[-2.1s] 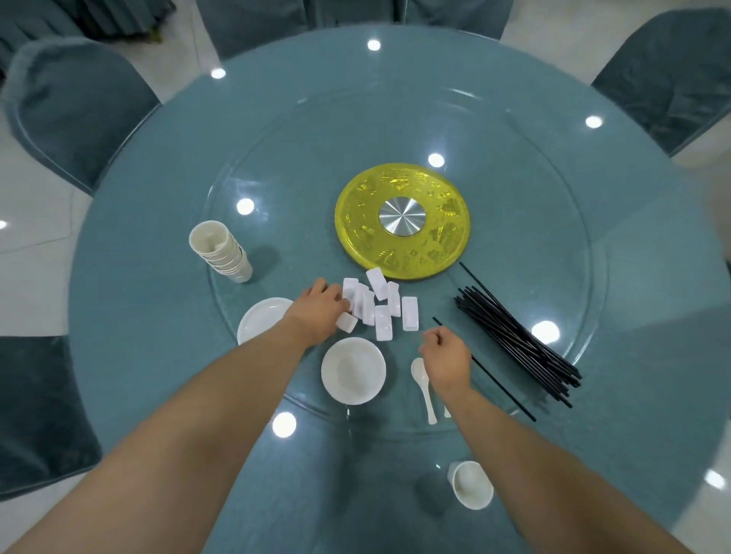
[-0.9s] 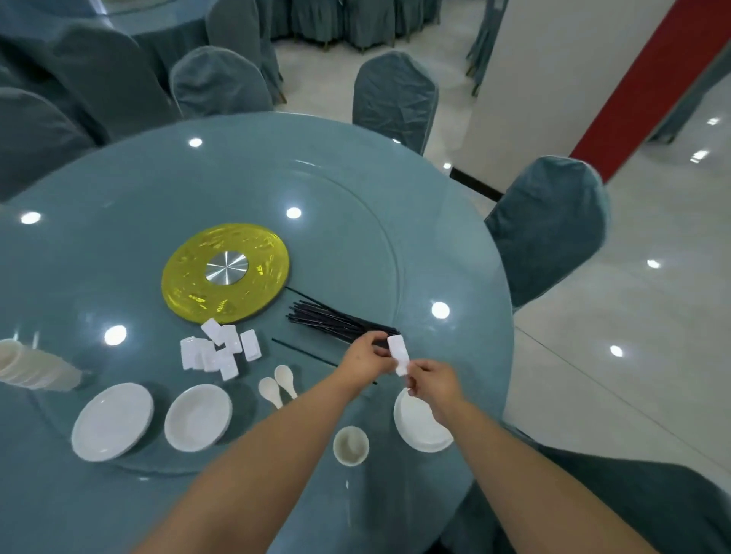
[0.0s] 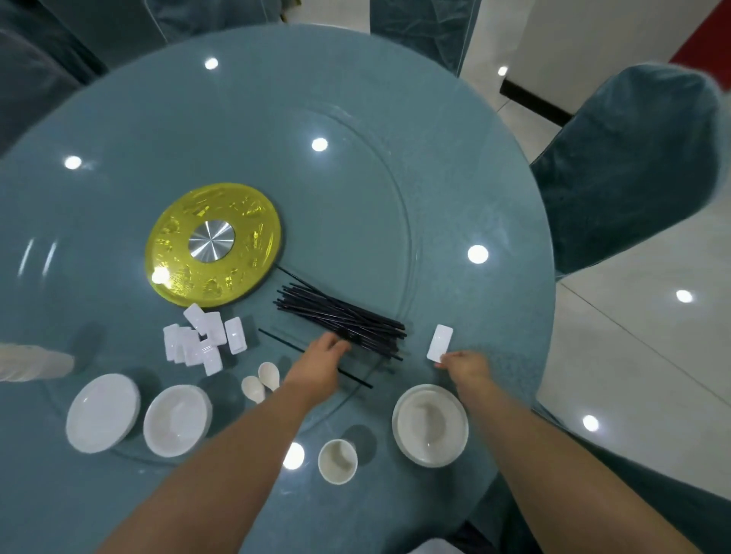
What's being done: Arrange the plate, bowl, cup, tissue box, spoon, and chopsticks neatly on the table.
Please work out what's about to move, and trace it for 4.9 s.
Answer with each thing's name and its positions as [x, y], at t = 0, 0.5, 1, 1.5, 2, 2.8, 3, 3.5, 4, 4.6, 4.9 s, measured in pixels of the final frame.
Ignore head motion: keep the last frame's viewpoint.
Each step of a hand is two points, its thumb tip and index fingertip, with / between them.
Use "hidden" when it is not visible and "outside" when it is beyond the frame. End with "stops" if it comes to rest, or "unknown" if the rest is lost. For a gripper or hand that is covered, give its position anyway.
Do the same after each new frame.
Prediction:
pair of black chopsticks: hidden hidden hidden hidden [316, 335] [293, 355] [308, 348] [375, 322] [453, 350] [463, 365] [459, 363]
left hand: [326, 368]/[346, 344] [320, 359]/[344, 346] [342, 357]/[349, 350] [323, 377]/[325, 377] [322, 373]/[325, 373] [316, 361]/[322, 368] [329, 357]/[335, 361] [403, 340]/[407, 351] [392, 339]/[395, 346] [363, 351]/[366, 360] [352, 348]/[356, 356]
right hand: [440, 366]/[442, 367] [450, 345]/[445, 364] [384, 357]/[389, 360] [368, 363]/[368, 349] [357, 361]/[360, 355] [331, 385]/[342, 390] [346, 373]/[354, 382] [418, 354]/[413, 348] [488, 370]/[486, 369] [492, 381]/[493, 378] [472, 372]/[484, 373]

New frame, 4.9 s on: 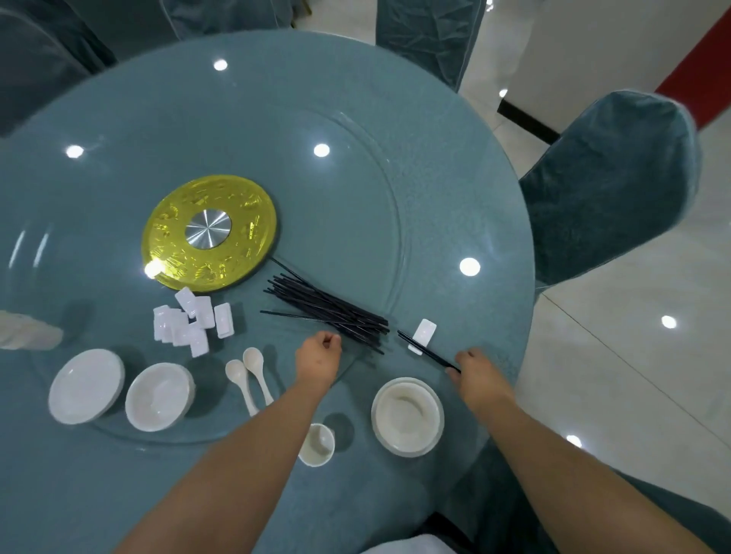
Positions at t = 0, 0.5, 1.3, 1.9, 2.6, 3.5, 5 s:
pair of black chopsticks: [436, 356] [444, 369] stops
white soup spoon: [257, 371] [257, 371] [255, 364] [263, 361] [413, 308] [432, 325] [435, 331]
left hand: [335, 337]/[338, 345] [221, 323]/[227, 328] [212, 351]/[215, 357] [214, 361]/[217, 367] [331, 323]/[331, 329] [344, 329]/[342, 335] outside
right hand: [449, 366]/[460, 368] [317, 319]/[330, 326] [270, 381]/[275, 379] [285, 376]/[283, 378] [433, 322]/[435, 325] [458, 330]/[459, 335] outside

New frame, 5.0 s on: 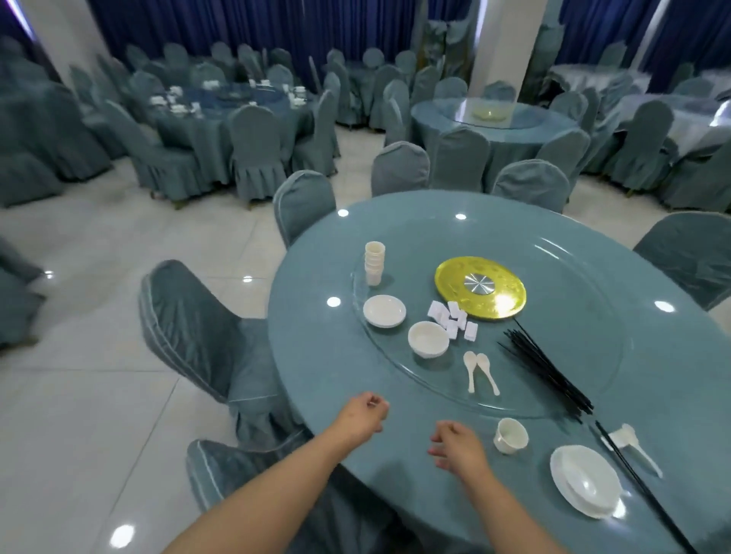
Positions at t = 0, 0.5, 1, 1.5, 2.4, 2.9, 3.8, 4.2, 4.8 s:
left hand: [384, 404]/[384, 407] [290, 413]/[294, 413] [217, 375]/[223, 376] [216, 341]/[226, 342] [236, 298]/[239, 298] [247, 287]/[251, 287] [349, 278]/[353, 281] [369, 282]/[373, 286] [374, 293]/[377, 299]
right hand: [441, 429]/[435, 436] [353, 420]/[347, 424] [268, 384]/[259, 386] [269, 363]/[264, 365] [247, 303]/[243, 300] [260, 296]/[258, 295] [366, 304]/[361, 310] [382, 305]/[382, 307] [386, 317]/[383, 320]

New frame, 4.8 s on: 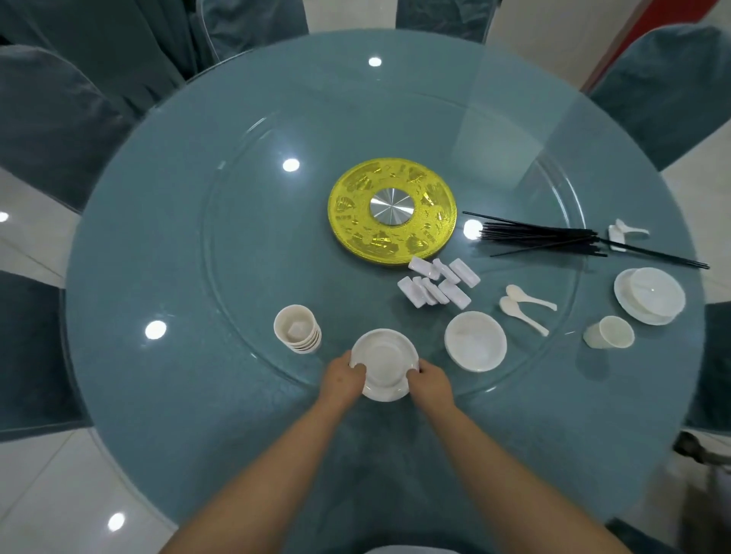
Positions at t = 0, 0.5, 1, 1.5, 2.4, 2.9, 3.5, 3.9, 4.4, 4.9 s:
small white plate: [385, 364] [387, 370] [449, 417] [541, 449] [551, 440] stops
white bowl: [475, 342] [475, 342] [475, 342] [475, 342] [475, 342] [475, 341] [481, 341] [514, 362] [545, 427] [544, 437]
left hand: [358, 365]/[361, 361] [355, 364]/[353, 363] [416, 397]/[414, 404] [498, 425]/[499, 420] [452, 361]/[453, 362] [459, 345]/[465, 331] [457, 337]/[461, 344] [489, 349]/[485, 350] [517, 405]/[518, 406] [508, 406]/[509, 407]
right hand: [414, 374]/[408, 377] [424, 376]/[419, 373] [486, 425]/[484, 427] [574, 477]/[569, 479] [569, 428]/[553, 430] [503, 365]/[493, 345] [503, 356]/[513, 344] [550, 372]/[543, 370] [581, 455]/[575, 452] [587, 462]/[579, 465]

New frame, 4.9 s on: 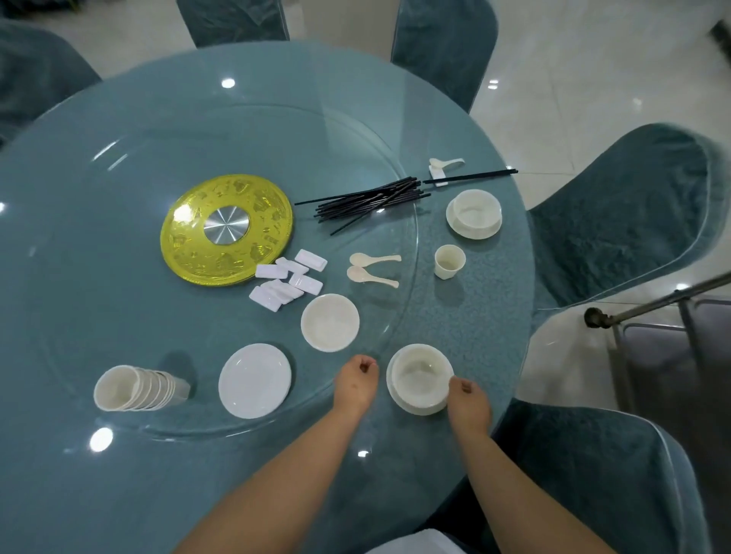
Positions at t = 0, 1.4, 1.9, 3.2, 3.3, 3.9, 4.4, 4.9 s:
small white cup: [118, 388] [129, 384] [123, 381] [357, 395] [356, 404] [343, 420] stops
left hand: [372, 366]/[376, 365] [129, 394]/[101, 381] [124, 392]/[96, 379] [338, 395]/[342, 393] [338, 403]/[342, 401] [320, 420]/[324, 416] [284, 367]/[293, 363] [236, 297]/[238, 294]
right hand: [456, 382]/[451, 387] [154, 370]/[152, 361] [150, 374]/[151, 366] [375, 396]/[366, 404] [375, 405]/[366, 413] [363, 420]/[360, 429] [342, 348]/[338, 361] [297, 289]/[291, 293]

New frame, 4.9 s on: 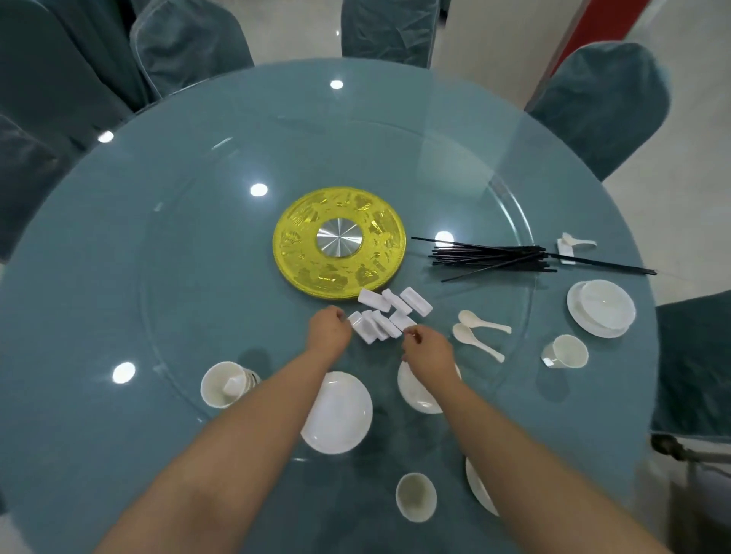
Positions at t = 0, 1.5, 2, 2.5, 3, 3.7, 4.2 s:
white rectangular chopstick rest: [403, 323] [475, 363] [554, 406] [541, 406] stops
white soup spoon: [480, 322] [480, 322] [480, 322] [480, 322] [480, 322] [428, 370] [401, 377]
left hand: [342, 320]/[342, 316] [458, 353]/[460, 357] [513, 385]/[515, 391] [499, 395]/[489, 389] [478, 413]/[472, 402] [418, 455]/[413, 445] [386, 459]/[381, 460]
right hand: [411, 337]/[400, 337] [489, 379]/[482, 385] [563, 422]/[559, 420] [549, 418]/[542, 420] [530, 399]/[526, 409] [452, 394]/[450, 395] [424, 397]/[426, 401]

